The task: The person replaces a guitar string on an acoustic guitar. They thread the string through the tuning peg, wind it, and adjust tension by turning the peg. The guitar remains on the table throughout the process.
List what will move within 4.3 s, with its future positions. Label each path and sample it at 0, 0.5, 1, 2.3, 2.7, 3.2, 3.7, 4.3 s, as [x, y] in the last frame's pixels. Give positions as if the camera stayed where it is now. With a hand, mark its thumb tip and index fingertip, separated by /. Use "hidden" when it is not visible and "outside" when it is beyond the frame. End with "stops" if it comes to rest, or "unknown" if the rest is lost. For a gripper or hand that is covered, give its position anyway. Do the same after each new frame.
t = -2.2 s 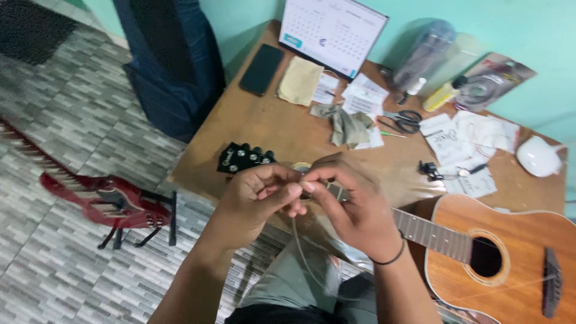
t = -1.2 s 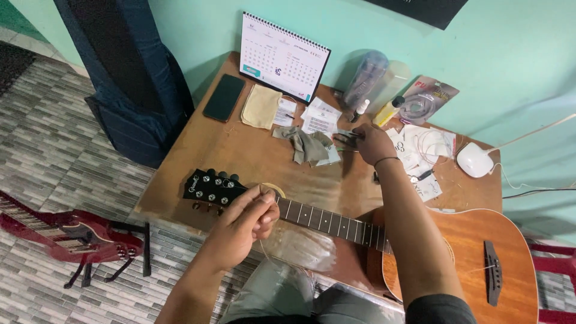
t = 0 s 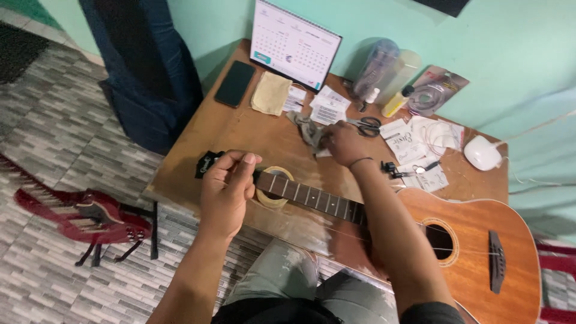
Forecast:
brown acoustic guitar: [428, 234] [428, 234] [428, 234] [428, 234] [363, 224] [294, 177] [352, 224] [370, 259]
grey cloth: [311, 131] [383, 150] [357, 211] [330, 153] stops
thin metal guitar string: [333, 232] [350, 239] [356, 225] [266, 196] [252, 202] [211, 179] [233, 204] [322, 288]
left hand: [252, 157]/[260, 162] [296, 196]/[304, 192] [346, 218]/[345, 219] [178, 166]/[188, 164] [195, 155]/[203, 157] [116, 145]/[137, 148] outside/[106, 133] outside/[113, 197]
right hand: [322, 140]/[323, 135] [396, 114]/[388, 123] [371, 240]/[379, 216] [202, 176]/[200, 176] [206, 164]/[204, 167] [214, 174]/[219, 180] [243, 200]/[244, 203] [308, 303]/outside

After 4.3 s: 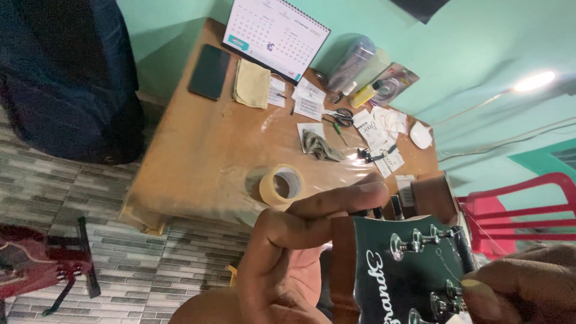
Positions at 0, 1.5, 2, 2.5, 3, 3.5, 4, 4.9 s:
brown acoustic guitar: [436, 238] [447, 238] [450, 239] [447, 236] [391, 192] [412, 190] [415, 200] [415, 200]
thin metal guitar string: [455, 274] hidden hidden [489, 244] [386, 204] [357, 179] [417, 209] [490, 231]
left hand: [286, 312]/[327, 237] outside/[331, 281] outside/[354, 277] [285, 312]/[333, 261] [226, 176]/[221, 151] [224, 170]/[226, 164] [234, 155]/[217, 147] [495, 226]/[483, 231]

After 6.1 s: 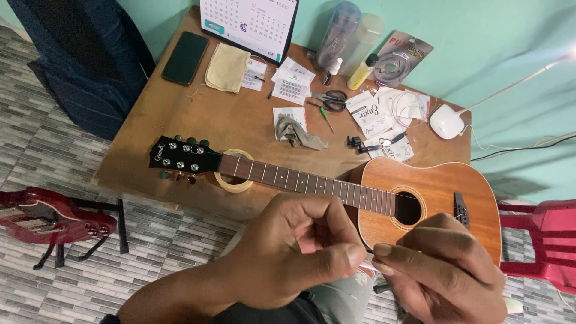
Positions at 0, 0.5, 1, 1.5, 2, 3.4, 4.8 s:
thin metal guitar string: [369, 255] [368, 255] [369, 250] [357, 250] [341, 233] [300, 240] [200, 151]
left hand: [360, 254]/[350, 259] [363, 257]/[356, 255] [358, 259]/[367, 247] [351, 245]/[354, 242] [332, 236]/[330, 240] [288, 235]/[287, 237] [150, 142]/[163, 146]
right hand: [379, 260]/[385, 249] [375, 257]/[375, 253] [376, 250]/[375, 261] [360, 249]/[362, 259] [348, 231]/[354, 240] [309, 245]/[313, 244] [204, 158]/[203, 159]

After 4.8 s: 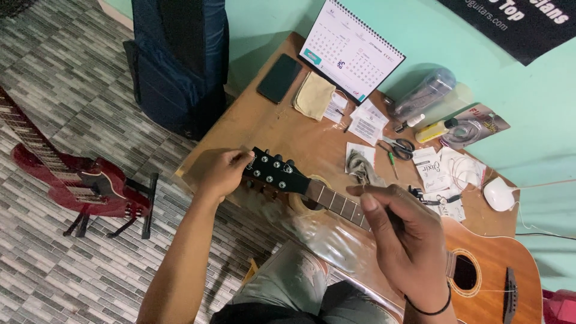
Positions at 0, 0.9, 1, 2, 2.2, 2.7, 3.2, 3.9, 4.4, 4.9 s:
brown acoustic guitar: [445, 261] [404, 223] [400, 225] [458, 285] [482, 307] [483, 320] [487, 308] [455, 300] [468, 301] [464, 294]
thin metal guitar string: [360, 189] [394, 233] [388, 236] [412, 278] [432, 297] [444, 319] outside outside outside [502, 297]
left hand: [252, 151]/[253, 155] [315, 231]/[323, 181] [313, 230]/[318, 175] [321, 253]/[316, 241] [340, 246]/[319, 261] [304, 304]/[332, 276] [313, 314]/[328, 255] [338, 243]/[327, 257] outside/[343, 242] outside/[343, 229]
right hand: [370, 199]/[354, 196] [412, 236]/[406, 235] [412, 241]/[400, 235] [422, 279]/outside [442, 304]/outside [457, 322]/outside outside/[462, 310] outside outside [495, 308]/outside

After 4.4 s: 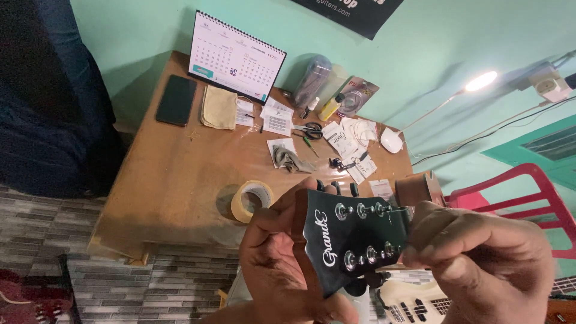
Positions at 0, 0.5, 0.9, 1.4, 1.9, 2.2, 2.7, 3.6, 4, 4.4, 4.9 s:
brown acoustic guitar: [396, 225] [394, 217] [411, 218] [408, 218] [413, 214] [413, 219] [408, 229] [402, 232] [412, 236] [422, 225] [392, 211]
thin metal guitar string: [401, 248] [407, 206] [396, 219] [387, 218] [388, 216] [399, 220] [396, 221] [382, 225] [384, 225] [364, 209] [269, 181]
left hand: [326, 282]/[293, 221] [340, 300]/[288, 209] [351, 320]/[305, 218] outside/[282, 224] outside/[290, 227] outside/[296, 235] outside/[295, 232] outside/[304, 229] outside/[317, 239] [342, 290]/[308, 208] [244, 216]/[232, 187]
right hand: [435, 256]/[421, 249] [406, 216]/[422, 224] [407, 225]/[406, 237] [400, 260]/[397, 228] [409, 270]/[392, 226] [409, 223]/[412, 230] [402, 223]/[419, 232] [386, 231]/[394, 234] [390, 228]/[390, 240] [369, 213]/[380, 217] [276, 183]/[282, 177]

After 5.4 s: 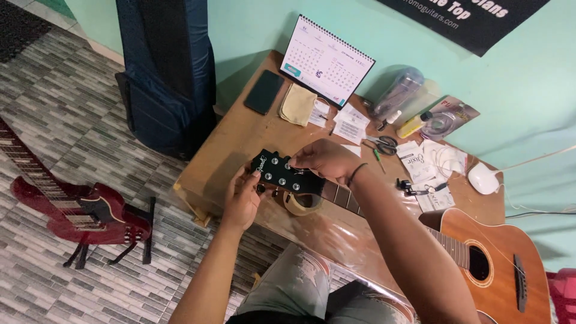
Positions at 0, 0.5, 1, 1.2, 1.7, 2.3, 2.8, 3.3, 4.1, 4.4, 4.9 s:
brown acoustic guitar: [445, 248] [429, 240] stops
thin metal guitar string: [290, 165] [279, 163] [279, 158] [281, 160] [277, 165] [276, 167] [276, 165] [275, 164] [280, 168] [280, 170] [276, 167]
left hand: [259, 171]/[257, 164] [252, 164]/[242, 163] [279, 179]/[279, 174] [283, 180]/[280, 179] [275, 171]/[274, 171] [275, 170]/[270, 168] [274, 168]/[267, 170] [272, 167]/[269, 167] [277, 169]/[273, 168] [278, 176]/[274, 173] [272, 166]/[272, 160]
right hand: [292, 162]/[294, 163] [282, 162]/[284, 160] [281, 160]/[283, 168] [280, 161]/[280, 166] [278, 161]/[280, 160] [279, 160]/[280, 160] [275, 165]/[277, 163] [277, 160]/[279, 159] stops

